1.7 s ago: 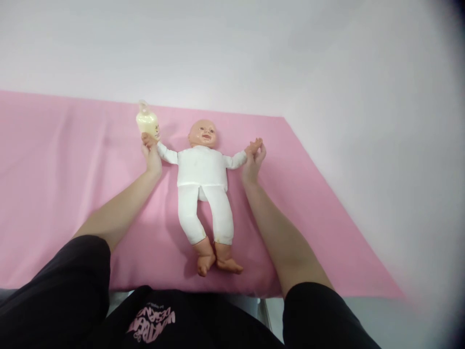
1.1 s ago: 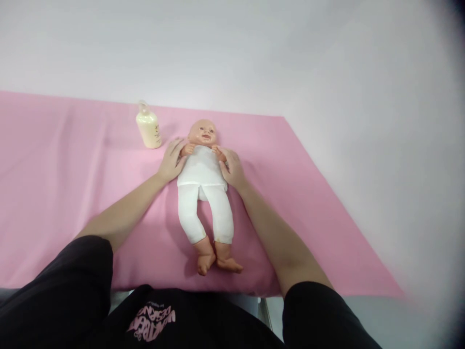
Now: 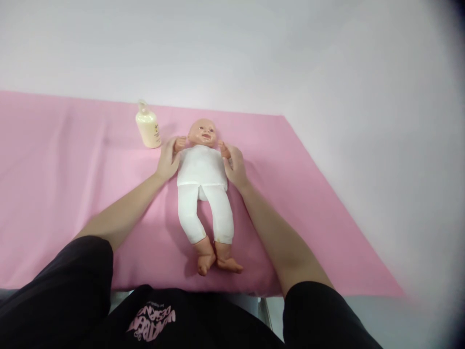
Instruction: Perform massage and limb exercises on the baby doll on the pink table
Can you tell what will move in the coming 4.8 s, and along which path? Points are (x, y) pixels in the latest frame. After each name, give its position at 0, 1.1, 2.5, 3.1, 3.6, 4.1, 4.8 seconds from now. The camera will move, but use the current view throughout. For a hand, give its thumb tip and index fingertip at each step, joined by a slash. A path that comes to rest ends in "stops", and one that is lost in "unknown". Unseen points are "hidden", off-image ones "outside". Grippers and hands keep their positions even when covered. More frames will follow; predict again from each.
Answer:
right hand: (223, 158)/(222, 143) (249, 150)/(259, 141) (249, 152)/(262, 141) (218, 161)/(213, 146) (231, 153)/(237, 140) (229, 153)/(232, 141) (214, 170)/(212, 160)

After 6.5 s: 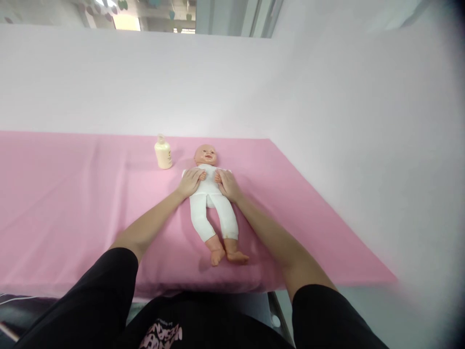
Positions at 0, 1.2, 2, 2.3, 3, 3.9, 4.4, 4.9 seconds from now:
left hand: (200, 179)/(204, 171) (191, 153)/(188, 145) (189, 157)/(182, 149) (188, 159)/(184, 152) (196, 187)/(202, 188) (199, 177)/(201, 173) (197, 161)/(198, 149) (186, 161)/(179, 150)
right hand: (219, 183)/(215, 169) (223, 159)/(226, 145) (226, 153)/(226, 150) (227, 155)/(223, 159) (229, 184)/(225, 179) (226, 178)/(215, 168) (219, 166)/(215, 156) (231, 155)/(231, 153)

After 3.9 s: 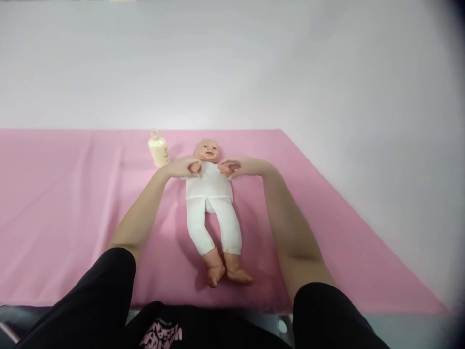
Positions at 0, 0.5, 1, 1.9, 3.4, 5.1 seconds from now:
left hand: (198, 176)/(200, 172) (196, 158)/(197, 144) (185, 158)/(177, 146) (188, 157)/(181, 145) (187, 162)/(184, 150) (189, 157)/(178, 144)
right hand: (228, 178)/(217, 166) (221, 164)/(216, 152) (235, 150)/(235, 148) (228, 153)/(229, 149) (232, 156)/(233, 155) (230, 158)/(242, 142)

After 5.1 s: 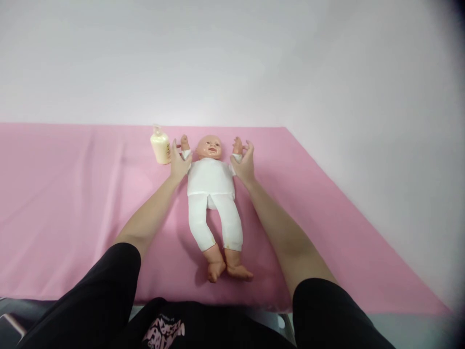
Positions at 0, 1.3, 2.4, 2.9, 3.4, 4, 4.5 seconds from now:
left hand: (192, 154)/(181, 141) (194, 156)/(192, 142) (194, 154)/(189, 144) (203, 184)/(204, 169) (192, 156)/(190, 148) (204, 185)/(209, 175) (192, 152)/(188, 146)
right hand: (233, 155)/(245, 139) (231, 157)/(235, 142) (229, 151)/(232, 142) (226, 182)/(218, 170) (228, 151)/(227, 148) (225, 185)/(216, 177) (230, 152)/(229, 143)

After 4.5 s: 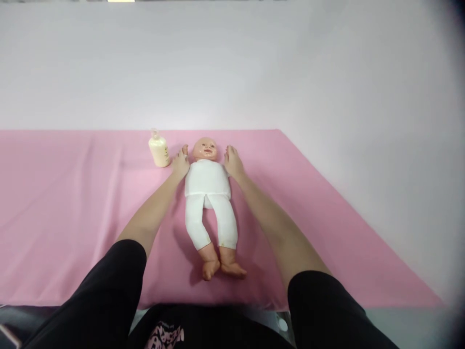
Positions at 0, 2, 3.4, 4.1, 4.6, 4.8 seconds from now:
left hand: (189, 155)/(185, 149) (163, 165)/(162, 163) (177, 168)/(167, 161) (197, 186)/(197, 177) (161, 167)/(157, 164) (170, 168)/(163, 163)
right hand: (226, 154)/(225, 146) (239, 193)/(243, 182) (243, 219)/(228, 223) (230, 198)/(220, 205) (253, 260)/(229, 253) (257, 246)/(233, 247)

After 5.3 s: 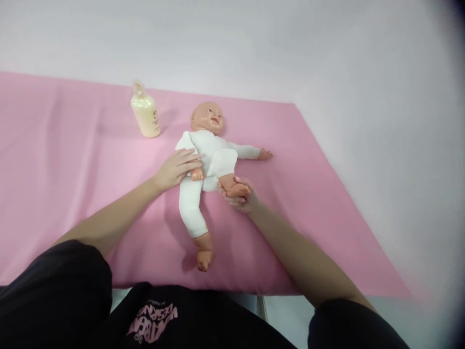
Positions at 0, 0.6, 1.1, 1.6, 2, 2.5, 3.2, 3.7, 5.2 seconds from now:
left hand: (192, 170)/(200, 167) (157, 136)/(149, 128) (175, 150)/(169, 134) (190, 163)/(198, 157) (188, 162)/(198, 157) (190, 161)/(193, 150) (145, 133)/(156, 132) (177, 152)/(175, 136) (157, 135)/(157, 128)
right hand: (229, 177)/(221, 187) (249, 247)/(223, 242) (244, 210)/(218, 206) (228, 179)/(221, 185) (225, 182)/(222, 190) (228, 194)/(213, 194) (257, 255)/(223, 245) (264, 201)/(238, 207) (256, 223)/(230, 223)

